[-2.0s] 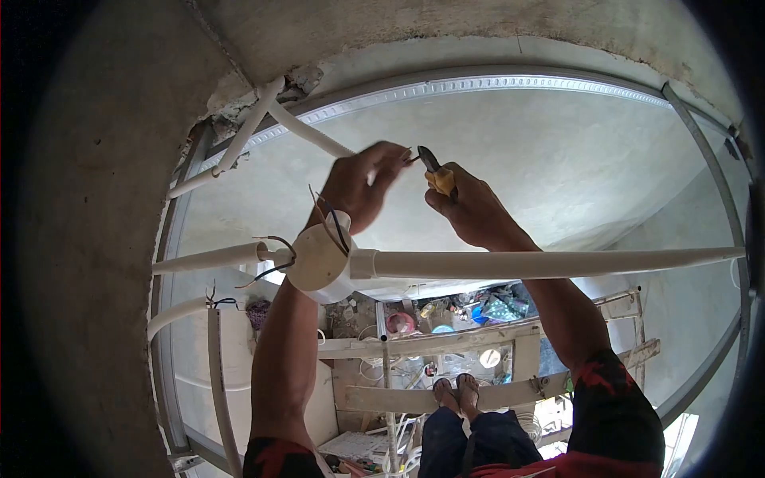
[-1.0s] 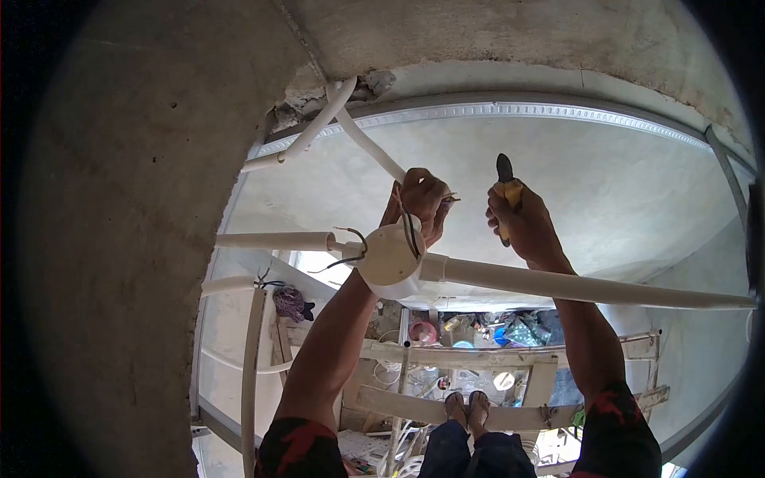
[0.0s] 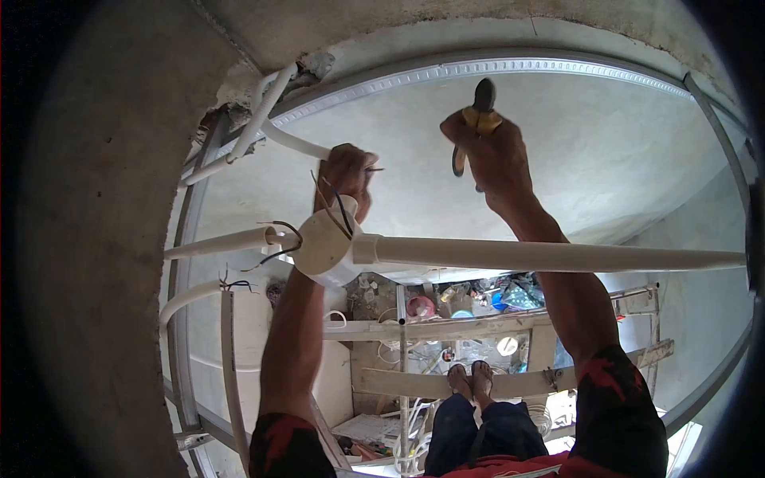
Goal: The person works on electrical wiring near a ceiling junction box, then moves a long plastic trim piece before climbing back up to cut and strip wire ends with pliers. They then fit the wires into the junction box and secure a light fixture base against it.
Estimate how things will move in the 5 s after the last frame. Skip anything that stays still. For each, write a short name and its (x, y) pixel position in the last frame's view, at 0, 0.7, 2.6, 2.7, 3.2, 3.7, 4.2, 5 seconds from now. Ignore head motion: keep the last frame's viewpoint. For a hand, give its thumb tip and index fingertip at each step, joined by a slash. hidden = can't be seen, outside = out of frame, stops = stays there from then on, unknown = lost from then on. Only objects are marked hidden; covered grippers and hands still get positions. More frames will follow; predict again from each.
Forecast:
yellow-handled cutting pliers: (480, 121) (441, 120) (447, 149) (431, 160) (449, 135) (446, 125) (444, 144) (428, 157)
white flexible conduit with wires: (301, 145) (306, 122) (297, 141) (312, 131) (303, 123) (301, 124) (301, 127) (313, 131)
left hand: (370, 167)/(366, 152) (399, 135)/(392, 130) (394, 137)/(368, 157) (424, 148)/(390, 141) (392, 132)/(387, 131) (389, 124)/(382, 130) (404, 130)/(393, 127) (422, 149)/(399, 146)
right hand: (445, 124)/(447, 133) (408, 125)/(408, 128) (422, 150)/(425, 161) (413, 163)/(417, 173) (420, 144)/(414, 127) (408, 129)/(413, 134) (421, 147)/(423, 138) (412, 162)/(429, 161)

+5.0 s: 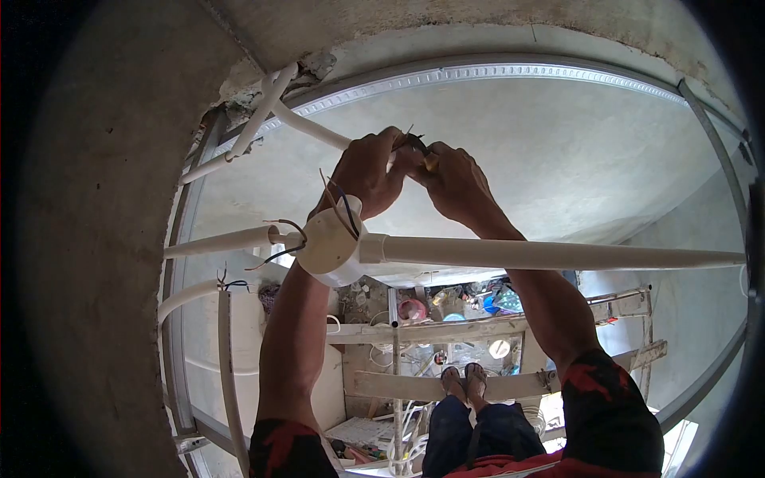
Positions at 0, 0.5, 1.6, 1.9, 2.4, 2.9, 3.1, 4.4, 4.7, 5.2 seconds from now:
yellow-handled cutting pliers: (428, 159) (419, 153) (412, 168) (426, 149) (412, 151) (422, 154) (421, 153) (424, 154) (419, 157) (455, 155)
white flexible conduit with wires: (316, 130) (310, 136) (299, 125) (300, 125) (304, 128) (318, 129) (316, 128) (315, 128) (312, 133) (318, 128)
left hand: (424, 151)/(400, 148) (425, 149)/(383, 162) (384, 137)/(394, 149) (394, 131)/(394, 149) (398, 145)/(391, 156) (432, 187)/(397, 157) (415, 166)/(386, 154) (426, 158)/(404, 148) (435, 166)/(389, 168) (427, 163)/(403, 137)
right hand: (412, 164)/(429, 163) (407, 169)/(420, 175) (411, 166)/(400, 144) (420, 159)/(415, 135) (410, 163)/(415, 147) (404, 171)/(418, 148) (402, 178)/(415, 161) (425, 163)/(424, 140) (418, 170)/(419, 161) (440, 160)/(436, 159)

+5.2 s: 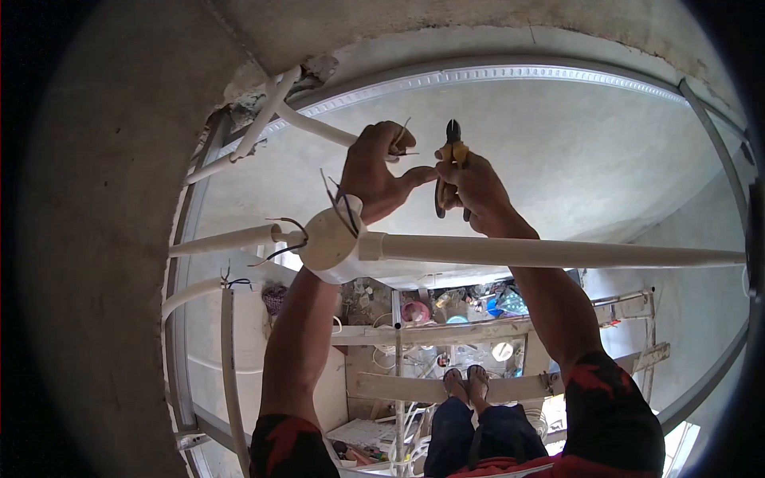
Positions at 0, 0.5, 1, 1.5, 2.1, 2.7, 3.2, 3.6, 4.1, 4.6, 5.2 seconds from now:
yellow-handled cutting pliers: (455, 157) (441, 177) (434, 179) (438, 188) (454, 219) outside hidden hidden outside outside outside
white flexible conduit with wires: (320, 129) (315, 128) (311, 129) (314, 132) (296, 157) (293, 152) (293, 152) (293, 152) (293, 152) (309, 156) (326, 128)
left hand: (427, 163)/(403, 139) (416, 145)/(406, 142) (412, 153)/(407, 137) (397, 154)/(400, 137) (353, 206)/(340, 189) outside/(263, 447) outside (295, 475)/(289, 474) outside/(293, 467) outside (334, 238)/(268, 183)
right hand: (441, 161)/(437, 160) (429, 189)/(425, 174) (425, 192)/(423, 181) (428, 202)/(425, 187) (438, 225)/(430, 216) (310, 444)/(249, 420) outside outside/(239, 456) (290, 454)/(263, 435) (374, 178)/(366, 191) (368, 165)/(367, 166)

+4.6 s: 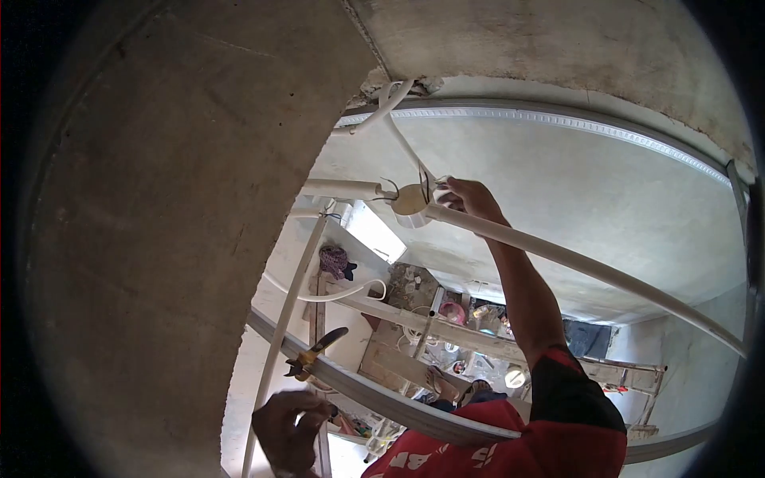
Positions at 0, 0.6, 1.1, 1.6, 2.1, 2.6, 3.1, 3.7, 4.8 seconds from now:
white flexible conduit with wires: (409, 151) (426, 138) (432, 134) (435, 133) (424, 137) (426, 135) (426, 135) (421, 132) (421, 124)
round white junction box: (411, 204) (411, 204) (414, 204) (414, 204) (414, 207) (414, 205) (419, 201) (422, 198) (424, 190)
left hand: (321, 404)/(309, 392) (419, 204)/(392, 166) (422, 221)/(401, 174) (412, 221)/(404, 177) (410, 226)/(404, 195) (411, 219)/(409, 202) (418, 216)/(412, 206) (426, 220)/(417, 205) (428, 214)/(421, 198)
right hand: (449, 178)/(441, 185) (447, 169)/(446, 170) (447, 166)/(447, 157) (447, 163)/(447, 153) (434, 167)/(438, 157) (435, 168)/(439, 159) (436, 171)/(441, 159) (437, 162)/(435, 152) (435, 156)/(436, 150)

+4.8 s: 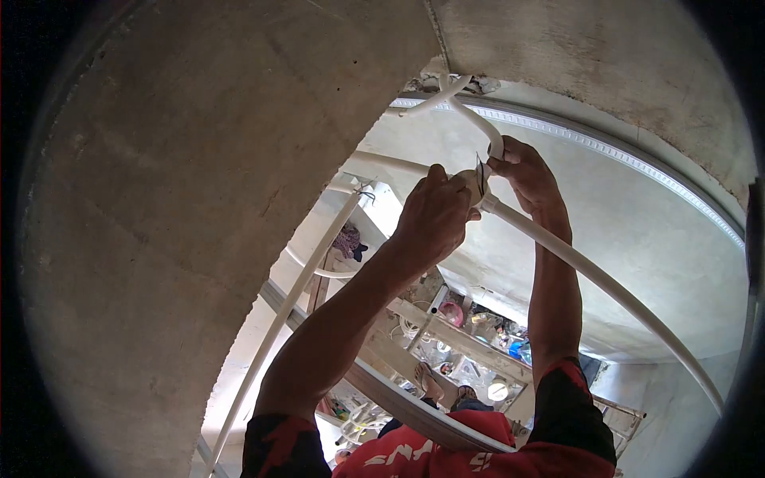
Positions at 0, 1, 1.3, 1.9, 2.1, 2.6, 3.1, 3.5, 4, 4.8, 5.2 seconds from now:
round white junction box: (471, 188) (480, 177) (483, 182) (485, 185) (485, 186) (487, 184) (487, 179) (486, 184) (485, 182) (482, 178) (484, 174)
left hand: (471, 213)/(468, 195) (484, 199)/(479, 184) (483, 200)/(476, 190) (480, 176)/(476, 164) (480, 175)/(475, 169) (482, 173)/(480, 169) (480, 167)/(475, 169) (479, 166)/(474, 168) (476, 166)/(473, 167) (473, 166)/(469, 166) (477, 168)/(480, 165)
right hand: (487, 157)/(488, 151) (493, 133)/(490, 149) (490, 136)/(495, 158) (487, 139)/(490, 160) (485, 138)/(491, 157) (486, 135)/(483, 145) (500, 136)/(490, 131) (490, 136)/(482, 151) (496, 172)/(500, 145) (471, 194)/(497, 144) (474, 190)/(495, 144)

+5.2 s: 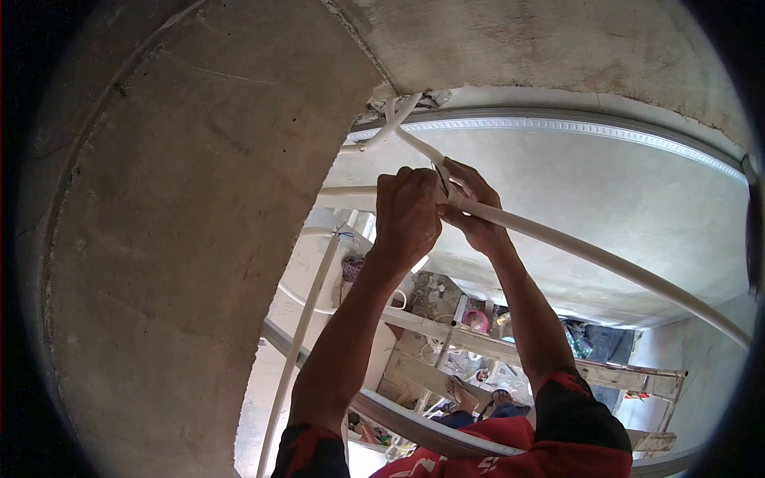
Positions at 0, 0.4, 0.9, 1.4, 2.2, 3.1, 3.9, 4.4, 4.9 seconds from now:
left hand: (431, 188)/(432, 185) (423, 180)/(424, 176) (424, 167)/(419, 160) (433, 164)/(433, 163) (439, 174)/(437, 169) (363, 230)/(366, 215) (419, 402)/(414, 391) (442, 416)/(431, 413) (435, 408)/(430, 406)
right hand: (435, 209)/(447, 158) (437, 205)/(444, 158) (437, 195)/(444, 160) (444, 192)/(444, 160) (449, 182)/(443, 162) (438, 230)/(446, 207) (399, 353)/(395, 339) (437, 384)/(435, 371) (437, 385)/(434, 377)

